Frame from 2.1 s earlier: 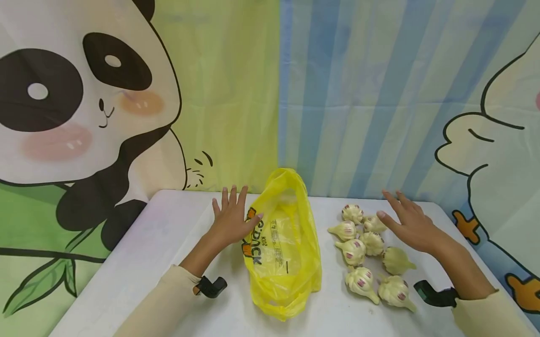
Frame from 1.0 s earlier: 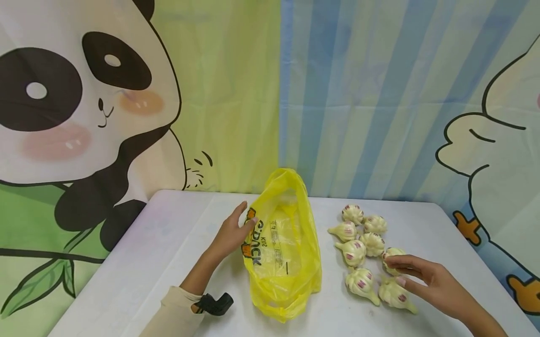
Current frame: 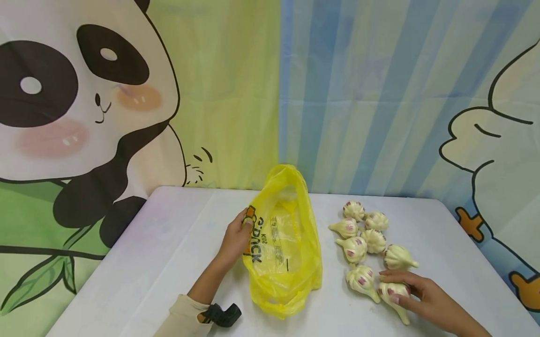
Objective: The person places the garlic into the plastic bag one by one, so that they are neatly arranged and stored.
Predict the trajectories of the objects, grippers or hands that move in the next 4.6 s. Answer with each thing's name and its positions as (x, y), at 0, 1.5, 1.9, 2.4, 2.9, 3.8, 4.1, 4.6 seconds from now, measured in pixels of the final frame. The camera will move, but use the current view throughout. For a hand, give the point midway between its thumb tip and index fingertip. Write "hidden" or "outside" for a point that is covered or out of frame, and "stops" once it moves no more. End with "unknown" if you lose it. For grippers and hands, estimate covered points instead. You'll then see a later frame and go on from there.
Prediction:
garlic bulb: (394, 295) (394, 265) (389, 253) (386, 245) (376, 228) (351, 208) (349, 201) (336, 191)
right hand: (384, 286) (389, 257) (386, 246) (385, 237) (376, 221) (350, 203) (346, 195) (332, 185)

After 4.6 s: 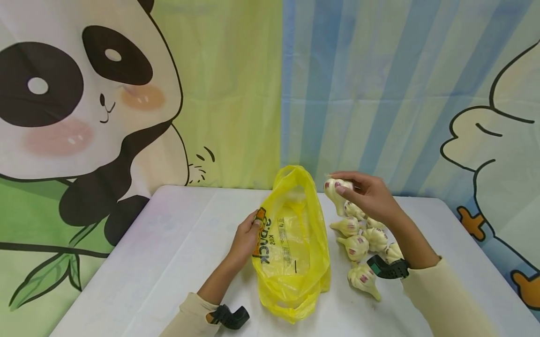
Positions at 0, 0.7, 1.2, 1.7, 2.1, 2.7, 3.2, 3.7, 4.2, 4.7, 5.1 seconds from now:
garlic bulb: (337, 190) (323, 180) (310, 176) (294, 186) (291, 194) (290, 200) (296, 217) stops
right hand: (334, 184) (319, 173) (304, 171) (286, 182) (282, 189) (280, 197) (281, 199) (282, 201) (283, 211) (290, 228) (304, 237)

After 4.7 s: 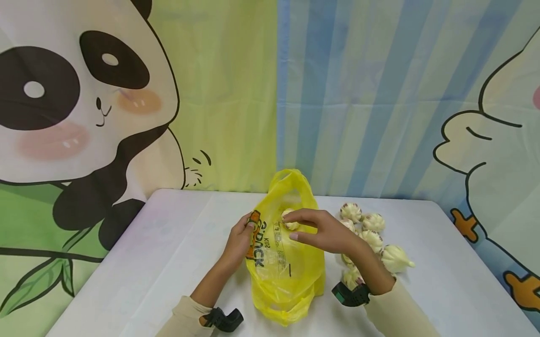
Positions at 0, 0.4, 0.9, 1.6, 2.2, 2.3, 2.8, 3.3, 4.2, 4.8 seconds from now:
right hand: (286, 230) (300, 239) (318, 245) (332, 253) (344, 252) (347, 252) (355, 254) (356, 256) (351, 268) (352, 274)

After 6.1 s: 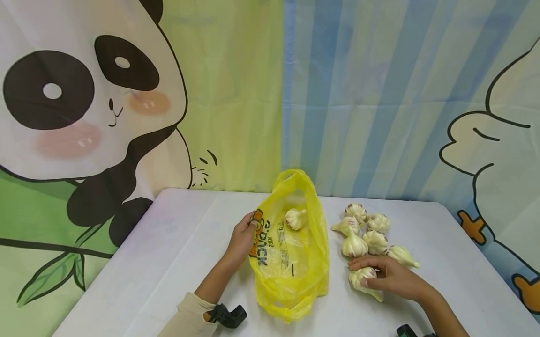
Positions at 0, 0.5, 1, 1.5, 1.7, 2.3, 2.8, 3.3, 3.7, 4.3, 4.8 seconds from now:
garlic bulb: (363, 280) (364, 280) (364, 280) (362, 279) (361, 274) (364, 261) (358, 249) (349, 233) (338, 220) (321, 199) (302, 197)
right hand: (355, 275) (355, 275) (354, 274) (354, 270) (354, 267) (360, 255) (353, 243) (343, 226) (333, 213) (316, 193) (297, 192)

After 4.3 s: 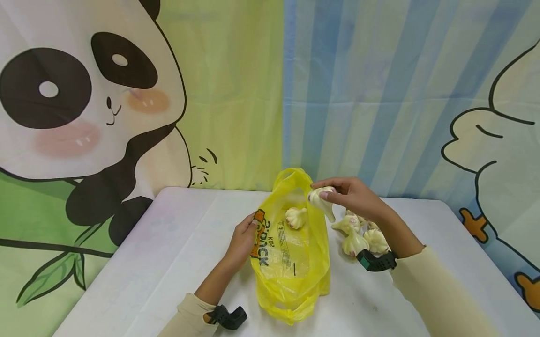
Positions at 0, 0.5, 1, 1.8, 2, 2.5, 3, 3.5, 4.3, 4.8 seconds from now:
garlic bulb: (321, 198) (301, 197) (285, 202) (286, 217) (288, 221) (276, 255) stops
right hand: (317, 191) (298, 191) (281, 194) (278, 212) (278, 216) (280, 217) (279, 217) (285, 211) (319, 206) (334, 211)

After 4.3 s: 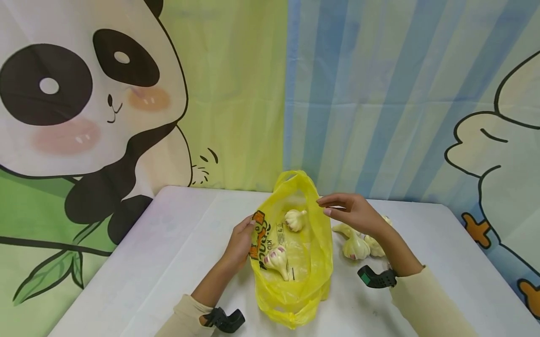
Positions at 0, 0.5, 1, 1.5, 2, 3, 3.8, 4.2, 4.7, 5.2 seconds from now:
right hand: (321, 208) (335, 213) (343, 216) (351, 214) (349, 219) (348, 237) stops

